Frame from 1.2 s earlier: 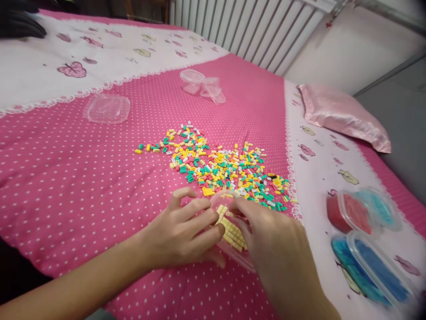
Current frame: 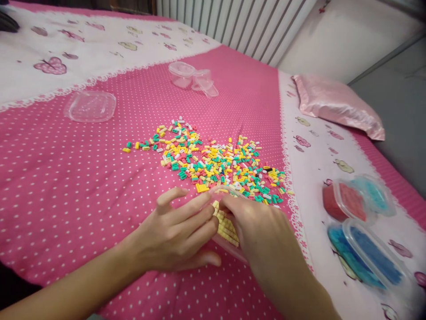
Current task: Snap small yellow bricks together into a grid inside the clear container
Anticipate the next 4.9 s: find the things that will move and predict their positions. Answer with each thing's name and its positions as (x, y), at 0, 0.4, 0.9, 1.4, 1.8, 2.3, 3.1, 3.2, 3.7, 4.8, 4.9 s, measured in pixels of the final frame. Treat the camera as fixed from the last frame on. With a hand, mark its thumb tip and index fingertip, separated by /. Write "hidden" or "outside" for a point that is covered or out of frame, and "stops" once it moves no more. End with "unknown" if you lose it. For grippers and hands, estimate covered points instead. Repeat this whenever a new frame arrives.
left hand: (224, 262)/(214, 226) (225, 258)/(215, 227) (223, 255)/(213, 230) (225, 259)/(214, 216) (232, 272)/(213, 213) (234, 270)/(219, 212) (236, 259)/(218, 208) (236, 259)/(219, 208) (234, 254)/(217, 212) (238, 253)/(216, 207) (238, 252)/(217, 205)
right hand: (227, 213)/(221, 218) (250, 210)/(225, 204) (243, 220)/(219, 202) (245, 211)/(222, 202) (242, 214)/(232, 217) (239, 209)/(230, 220) (239, 216)/(235, 230) (240, 215)/(234, 230) (239, 211)/(227, 218) (236, 215)/(221, 214) (235, 216)/(222, 215)

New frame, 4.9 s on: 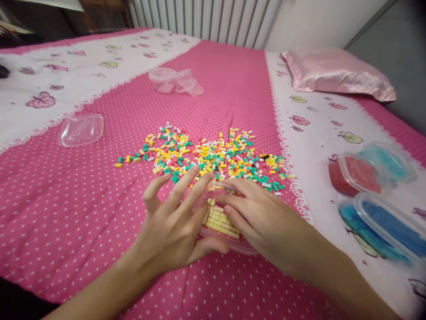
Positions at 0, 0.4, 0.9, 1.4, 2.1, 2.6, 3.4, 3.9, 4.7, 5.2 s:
clear plastic container: (224, 220) (224, 219) (224, 219) (224, 219) (224, 219) (223, 220) (223, 220) (224, 219) (223, 220) (229, 212)
left hand: (231, 251)/(211, 205) (229, 245)/(212, 205) (230, 245)/(214, 203) (230, 246)/(213, 206) (231, 248)/(210, 211) (231, 246)/(209, 213) (233, 249)/(216, 199) (232, 248)/(215, 201) (234, 250)/(214, 206) (222, 245)/(213, 180)
right hand: (231, 212)/(219, 213) (231, 208)/(216, 208) (233, 216)/(226, 220) (233, 214)/(222, 219) (232, 213)/(221, 212) (231, 208)/(221, 211) (233, 209)/(220, 210) (236, 221)/(232, 222) (231, 217)/(230, 224) (307, 159)/(292, 157)

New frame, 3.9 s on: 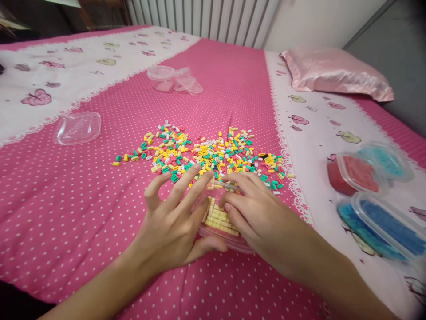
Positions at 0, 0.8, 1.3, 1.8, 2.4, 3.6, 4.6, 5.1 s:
clear plastic container: (222, 218) (222, 218) (227, 211) (226, 216) (229, 229) (228, 236) (228, 234) (227, 232)
grid of yellow bricks: (220, 218) (219, 218) (222, 218) (222, 218) (228, 235) (227, 237) (228, 233) (226, 232)
small pale yellow brick: (290, 175) (290, 175) (290, 175) (286, 171) (241, 211) hidden hidden hidden
left hand: (231, 247)/(213, 200) (232, 249)/(212, 205) (220, 243)/(212, 179) (217, 281)/(215, 185) (235, 280)/(222, 228) (235, 285)/(222, 236) (236, 287)/(217, 236) (237, 292)/(218, 235)
right hand: (234, 220)/(231, 221) (230, 216)/(229, 223) (306, 158)/(291, 156) (280, 169)/(283, 168) (246, 212)/(230, 214) (233, 218)/(236, 233) (231, 221)/(231, 228) (230, 221)/(220, 216)

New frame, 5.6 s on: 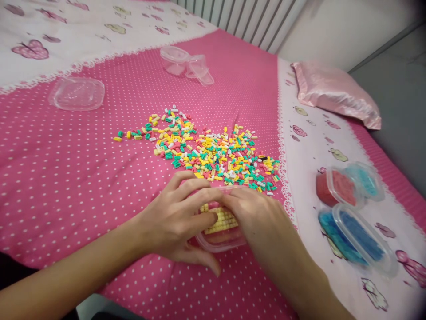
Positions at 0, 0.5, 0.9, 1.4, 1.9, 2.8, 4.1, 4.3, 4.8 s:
left hand: (224, 269)/(213, 223) (220, 266)/(224, 204) (221, 253)/(220, 208) (216, 243)/(206, 211) (215, 239)/(203, 216) (215, 228)/(203, 212) (214, 224)/(206, 210) (215, 224)/(206, 210) (212, 221)/(207, 210)
right hand: (225, 214)/(219, 215) (224, 211)/(215, 206) (225, 210)/(215, 207) (233, 206)/(219, 207) (224, 207)/(205, 209) (223, 210)/(206, 208) (237, 202)/(220, 207) (235, 204)/(221, 209) (240, 203)/(230, 211)

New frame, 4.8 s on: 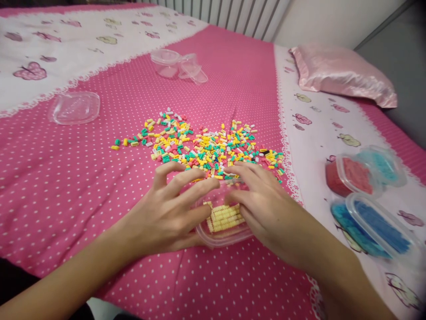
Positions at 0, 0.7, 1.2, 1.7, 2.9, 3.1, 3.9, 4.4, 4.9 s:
clear plastic container: (224, 214) (227, 213) (226, 212) (229, 212) (230, 214) (232, 215) (239, 220) stops
grid of yellow bricks: (224, 218) (229, 216) (228, 216) (230, 215) (225, 216) (225, 216) (232, 218) (235, 219) (236, 220)
left hand: (214, 223)/(207, 211) (212, 223)/(212, 206) (215, 227)/(210, 207) (219, 235)/(211, 209) (214, 229)/(210, 213) (217, 228)/(213, 214) (218, 219)/(218, 219) (219, 224)/(217, 220) (218, 221)/(215, 221)
right hand: (241, 202)/(232, 210) (248, 196)/(234, 206) (247, 197)/(236, 209) (257, 201)/(254, 208) (256, 198)/(251, 204) (252, 195)/(249, 196) (252, 195)/(253, 201) (253, 200)/(256, 209) (255, 203)/(258, 212)

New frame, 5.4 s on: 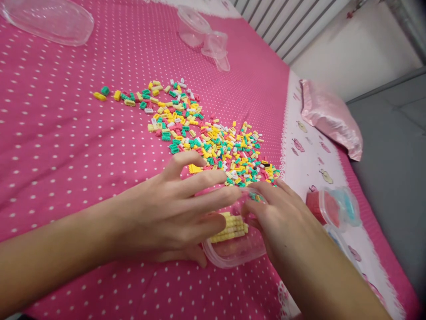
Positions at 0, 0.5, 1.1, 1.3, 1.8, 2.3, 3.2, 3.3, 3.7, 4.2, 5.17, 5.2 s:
clear plastic container: (234, 228) (235, 228) (228, 215) (225, 222) (227, 238) (241, 246) (233, 250) (233, 249) (233, 249) (235, 247) (238, 245) (238, 245)
grid of yellow bricks: (228, 228) (230, 228) (249, 227) (249, 227) (249, 227) (249, 227) (227, 246) (227, 245) (227, 245) (230, 244) (238, 241) (239, 241)
small pale yellow brick: hidden hidden hidden hidden (272, 177) (277, 186) (229, 229) (228, 229) (228, 229) (231, 227) (235, 227) (235, 227)
left hand: (219, 234)/(211, 222) (218, 241)/(211, 221) (201, 222)/(219, 186) (194, 228)/(215, 192) (192, 244)/(223, 209) (211, 275)/(226, 224) (218, 263)/(228, 231) (219, 267)/(225, 231) (220, 267)/(226, 231) (221, 272)/(227, 229) (214, 254)/(222, 229) (215, 252)/(223, 229)
right hand: (248, 212)/(245, 220) (254, 210)/(244, 210) (283, 181)/(276, 179) (271, 194)/(269, 196) (274, 182)/(272, 181) (283, 190)/(280, 190) (247, 229)/(235, 229) (247, 228)/(233, 229) (244, 230)/(230, 231) (248, 230)/(237, 237) (255, 227)/(246, 238) (256, 227)/(246, 238)

